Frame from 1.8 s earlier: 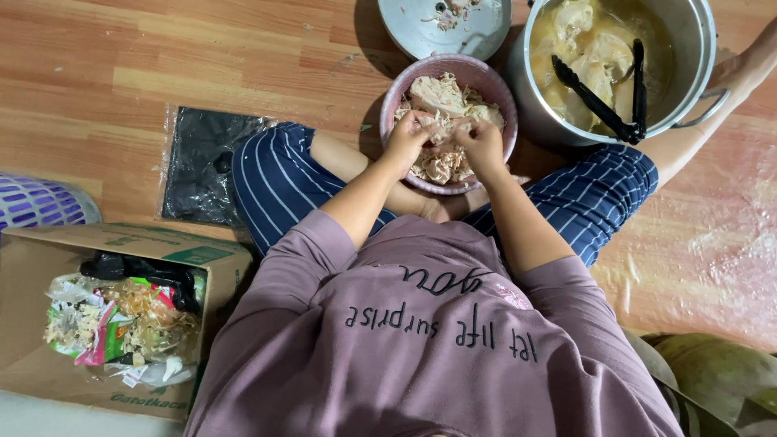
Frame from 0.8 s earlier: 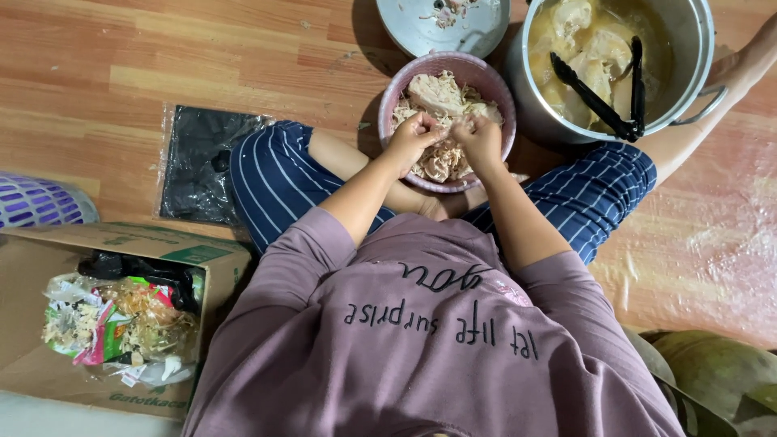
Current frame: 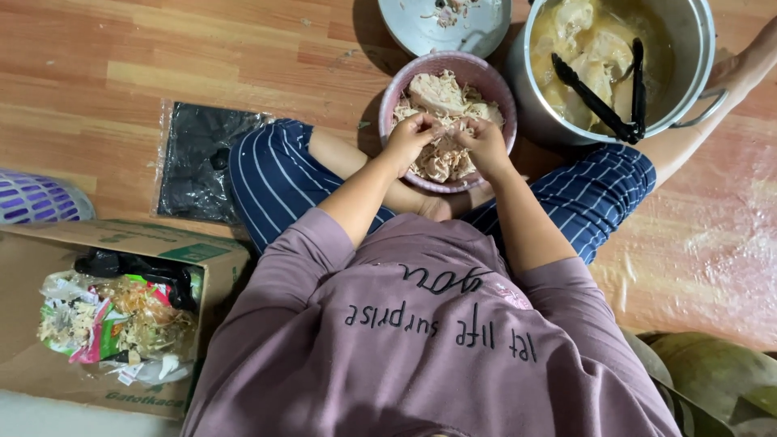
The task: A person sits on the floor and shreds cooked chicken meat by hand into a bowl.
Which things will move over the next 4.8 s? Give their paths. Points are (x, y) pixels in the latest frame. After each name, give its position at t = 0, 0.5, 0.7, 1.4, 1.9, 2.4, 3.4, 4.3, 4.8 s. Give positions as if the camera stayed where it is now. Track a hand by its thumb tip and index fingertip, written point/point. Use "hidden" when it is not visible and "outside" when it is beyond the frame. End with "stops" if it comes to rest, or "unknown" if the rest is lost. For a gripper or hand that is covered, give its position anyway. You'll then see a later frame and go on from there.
left hand: (446, 134)/(440, 127) (442, 126)/(438, 138) (443, 127)/(437, 137) (439, 128)/(437, 117) (439, 129)/(436, 119) (435, 124)/(436, 123) (436, 130)/(435, 125) (434, 126)/(436, 123) (419, 114)/(410, 106)
right hand: (454, 135)/(454, 131) (457, 133)/(456, 126) (470, 125)/(465, 122) (464, 126)/(464, 127) (450, 136)/(450, 125) (463, 123)/(453, 134) (467, 125)/(462, 123) (461, 128)/(460, 122) (435, 179)/(449, 160)

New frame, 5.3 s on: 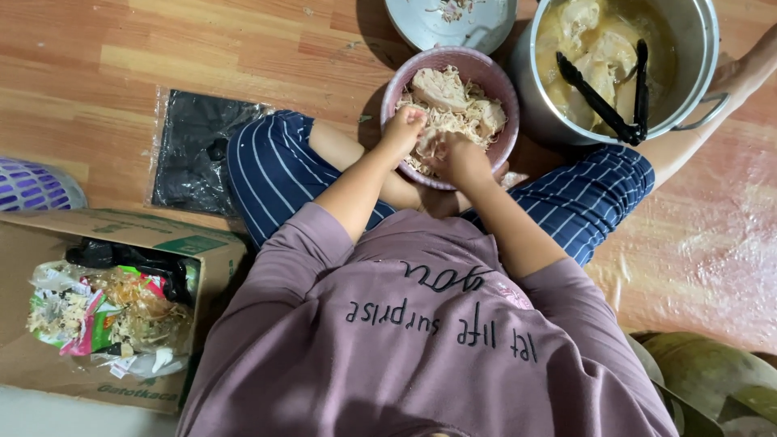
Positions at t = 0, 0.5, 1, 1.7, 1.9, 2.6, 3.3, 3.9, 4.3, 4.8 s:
chunk of cooked white chicken meat: (436, 149) (444, 125) (446, 125) (433, 115) (429, 115) (441, 124) (441, 123) (442, 128) (446, 122) (446, 130)
left hand: (424, 119)/(423, 116) (441, 134)/(437, 123) (450, 134)/(442, 135) (430, 128)/(431, 113) (426, 122)/(426, 107) (460, 132)/(444, 118) (441, 134)/(438, 119) (451, 138)/(441, 122) (452, 129)/(438, 115) (447, 143)/(438, 128)
right hand: (428, 165)/(446, 148) (447, 143)/(457, 122) (451, 139)/(461, 127) (470, 123)/(468, 123) (463, 127)/(462, 119) (448, 149)/(454, 122) (454, 142)/(456, 130) (450, 142)/(459, 123) (455, 141)/(464, 137) (458, 148)/(466, 139)

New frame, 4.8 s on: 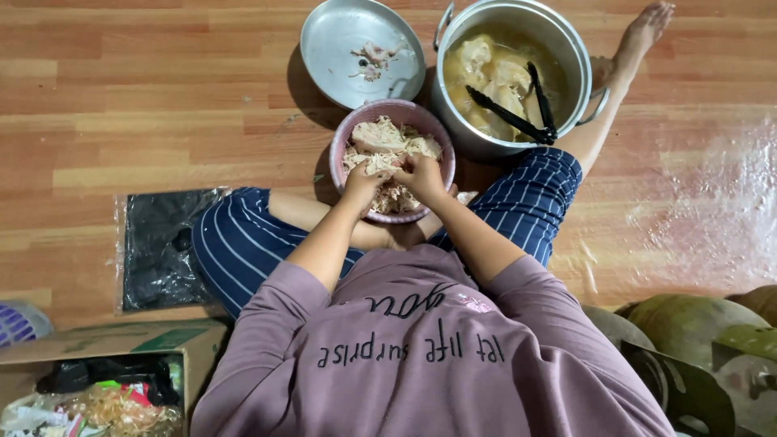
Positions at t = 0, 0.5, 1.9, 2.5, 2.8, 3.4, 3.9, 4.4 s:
left hand: (385, 175)/(375, 164) (382, 172)/(375, 162) (375, 162)/(363, 160) (366, 167)/(361, 160) (376, 165)/(367, 158) (369, 165)/(360, 160) stops
right hand: (395, 177)/(400, 168) (393, 172)/(401, 164) (389, 170)/(390, 169) (399, 157)/(395, 161) (394, 161)/(393, 160) (382, 171)/(384, 158) (391, 163)/(389, 163) (397, 162)/(395, 157)

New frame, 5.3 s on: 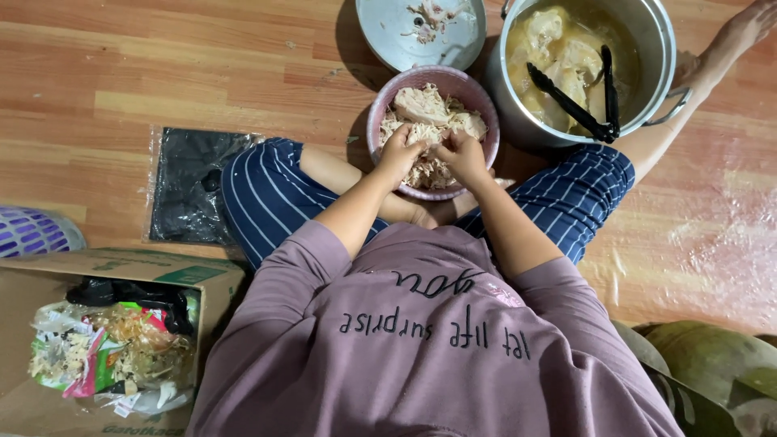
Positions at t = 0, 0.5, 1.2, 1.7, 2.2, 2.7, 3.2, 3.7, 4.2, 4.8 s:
left hand: (422, 144)/(417, 130) (423, 142)/(415, 128) (411, 132)/(407, 127) (423, 148)/(416, 135) (425, 141)/(418, 129) (423, 146)/(417, 134) (425, 136)/(414, 130) (423, 135)/(416, 130) (424, 140)/(422, 132) (431, 143)/(424, 135)
right hand: (436, 152)/(441, 147) (438, 145)/(437, 139) (453, 141)/(447, 136) (445, 145)/(441, 140) (440, 145)/(440, 144) (457, 137)/(452, 134) (452, 142)/(443, 132) (433, 149)/(437, 146) (463, 136)/(459, 132) (450, 140)/(445, 136)

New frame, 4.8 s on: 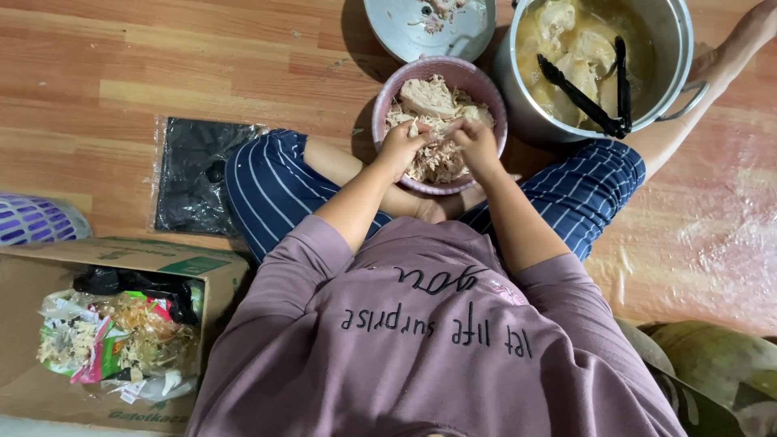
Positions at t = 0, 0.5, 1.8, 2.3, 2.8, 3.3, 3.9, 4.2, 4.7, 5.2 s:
chunk of cooked white chicken meat: (422, 127) (414, 127) (427, 125) (432, 119) (443, 113) (447, 115) (444, 116) stops
left hand: (433, 140)/(426, 131) (428, 132)/(420, 123) (421, 131)/(421, 122) (431, 121)/(427, 113) (443, 121)/(439, 104) (445, 119)/(440, 108) (451, 123)/(445, 111) (440, 116)/(442, 105) (445, 119)/(446, 111) (445, 123)/(439, 109)
right hand: (452, 137)/(447, 133) (453, 139)/(450, 126) (442, 135)/(446, 124) (453, 124)/(456, 114) (459, 115)/(460, 112) (477, 105)/(474, 111) (457, 115)/(462, 117) (456, 126)/(460, 127) (477, 112)/(474, 114) (474, 115)/(474, 112)

